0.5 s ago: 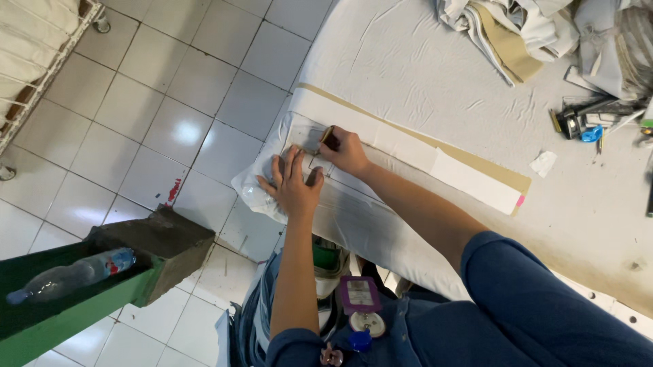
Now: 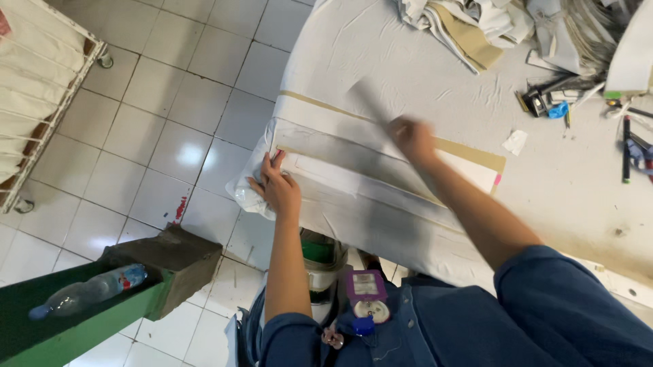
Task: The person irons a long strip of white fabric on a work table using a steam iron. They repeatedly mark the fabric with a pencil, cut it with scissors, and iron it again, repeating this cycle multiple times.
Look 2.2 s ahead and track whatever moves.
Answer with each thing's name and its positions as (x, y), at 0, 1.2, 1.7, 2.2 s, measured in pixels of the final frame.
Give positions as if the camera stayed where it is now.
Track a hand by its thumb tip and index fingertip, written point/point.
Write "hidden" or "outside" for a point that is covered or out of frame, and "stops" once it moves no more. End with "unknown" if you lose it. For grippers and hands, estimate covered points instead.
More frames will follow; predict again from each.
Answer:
long white paper pattern strip: (439, 216) (537, 243) (498, 178) (498, 178)
long cream fabric strip: hidden (544, 267) (536, 248) (249, 347)
small flat metal tool: (375, 108) outside hidden hidden
left hand: (280, 182)/(268, 159) (304, 155)/(265, 168) (547, 311)/(556, 298) (262, 334)/(235, 334)
right hand: (409, 128)/(406, 128) outside (598, 284)/(592, 278) (456, 310)/(454, 297)

